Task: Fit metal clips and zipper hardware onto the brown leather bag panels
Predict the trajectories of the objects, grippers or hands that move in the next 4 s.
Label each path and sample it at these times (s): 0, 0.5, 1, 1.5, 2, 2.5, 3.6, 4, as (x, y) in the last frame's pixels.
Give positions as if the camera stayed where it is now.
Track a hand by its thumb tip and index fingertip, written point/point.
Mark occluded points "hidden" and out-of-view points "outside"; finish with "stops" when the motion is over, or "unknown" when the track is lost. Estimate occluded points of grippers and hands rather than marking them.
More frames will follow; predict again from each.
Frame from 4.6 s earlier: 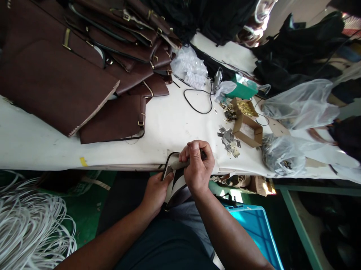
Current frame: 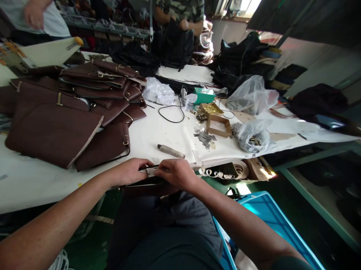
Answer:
brown leather bag panel: (149, 184) (142, 187) (146, 188) (144, 193) (155, 198) (157, 196) (182, 191) (179, 189)
curly beige tape strip: (210, 173) (205, 177) (205, 178) (210, 177) (230, 177) (274, 187) (236, 179) (231, 172)
left hand: (149, 176)/(158, 170) (146, 184)/(151, 172) (147, 177)/(148, 175) (153, 177)/(147, 180) (163, 185)/(161, 187) (163, 181)/(161, 179) (179, 184)/(172, 181) (180, 179)/(170, 182)
right hand: (155, 170)/(159, 173) (150, 174)/(155, 175) (151, 175)/(153, 176) (152, 176)/(155, 177) (167, 193)/(167, 192) (232, 197)/(223, 197) (230, 175)/(223, 165) (194, 197)/(195, 191)

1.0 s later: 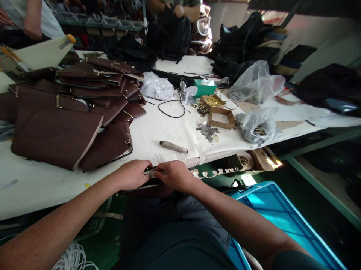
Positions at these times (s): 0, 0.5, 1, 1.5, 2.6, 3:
brown leather bag panel: (151, 186) (150, 191) (161, 195) (163, 193) (188, 187) (185, 186)
curly beige tape strip: (210, 173) (216, 171) (236, 171) (284, 178) (243, 172) (237, 165)
left hand: (151, 175)/(153, 173) (158, 175)/(152, 178) (168, 182)/(166, 184) (168, 178)/(166, 177) (184, 180)/(177, 178) (185, 175)/(175, 179)
right hand: (155, 173)/(157, 173) (157, 173)/(159, 174) (172, 190)/(172, 189) (239, 190)/(230, 191) (236, 168)/(228, 159) (200, 193)/(201, 186)

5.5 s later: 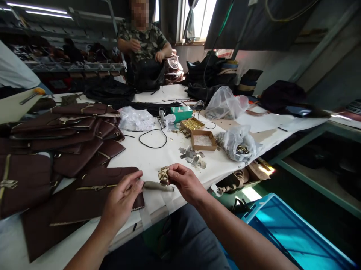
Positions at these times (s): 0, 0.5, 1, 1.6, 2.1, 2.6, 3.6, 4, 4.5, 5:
brown leather bag panel: (99, 195) (99, 195) (99, 195) (99, 195) (99, 195) (99, 195) (100, 194) (105, 194) (88, 217) outside
gold metal clasp: (164, 175) (127, 223) (116, 240) (123, 226) (124, 235) (118, 232) (119, 211) (120, 214) (115, 220) (77, 246)
small gold clasp piece: (172, 163) (164, 170) stops
left hand: (142, 181)/(141, 174) (118, 226)/(126, 216) (107, 243)/(113, 230) (117, 223)/(117, 217) (122, 219)/(119, 233) (111, 245)/(120, 222) (98, 180)/(101, 172) (107, 177)/(107, 169) (74, 203)/(82, 192) (53, 261)/(79, 226)
right hand: (169, 171)/(168, 173) (132, 223)/(133, 215) (127, 236)/(132, 218) (128, 231)/(128, 226) (126, 241)/(123, 238) (116, 237)/(123, 236) (113, 218)/(122, 217) (118, 218)/(125, 217) (111, 226)/(120, 223) (69, 259)/(83, 254)

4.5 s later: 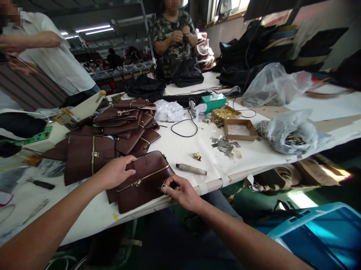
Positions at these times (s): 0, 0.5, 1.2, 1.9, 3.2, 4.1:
brown leather bag panel: (142, 182) (141, 215) (146, 219) (148, 228) (149, 242) (150, 225)
gold metal clasp: (164, 185) (149, 190) (154, 198) (160, 203) (165, 203) (164, 213)
left hand: (135, 170)/(138, 164) (137, 195)/(145, 181) (140, 199)/(148, 179) (145, 206)/(152, 185) (155, 215)/(153, 210) (157, 217)/(156, 202)
right hand: (162, 188)/(166, 189) (146, 195)/(152, 196) (151, 204)/(159, 202) (157, 209)/(164, 204) (162, 208)/(167, 206) (158, 224)/(167, 215)

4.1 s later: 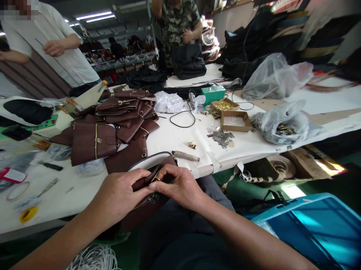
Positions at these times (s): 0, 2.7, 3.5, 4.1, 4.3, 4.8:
brown leather bag panel: (144, 194) (159, 175) stops
left hand: (150, 185)/(150, 175) (180, 199)/(180, 188) (176, 194)/(181, 179) stops
right hand: (149, 186)/(158, 183) (184, 182)/(185, 183) (182, 177)/(186, 181) (221, 142)/(222, 140) (221, 142)/(221, 141) (215, 138)/(215, 137)

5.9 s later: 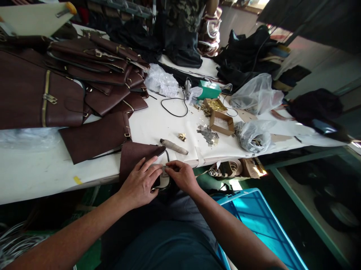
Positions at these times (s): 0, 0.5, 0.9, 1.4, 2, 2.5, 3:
awl with wrapped handle: (174, 147) (174, 147) (174, 147) (170, 144) (174, 153) (172, 153) (171, 161)
right hand: (165, 169)/(165, 166) (166, 169)/(165, 167) (168, 169)/(166, 167) (168, 145)/(168, 139) (181, 132)/(176, 141) (163, 144)/(166, 152) (174, 142)/(176, 155)

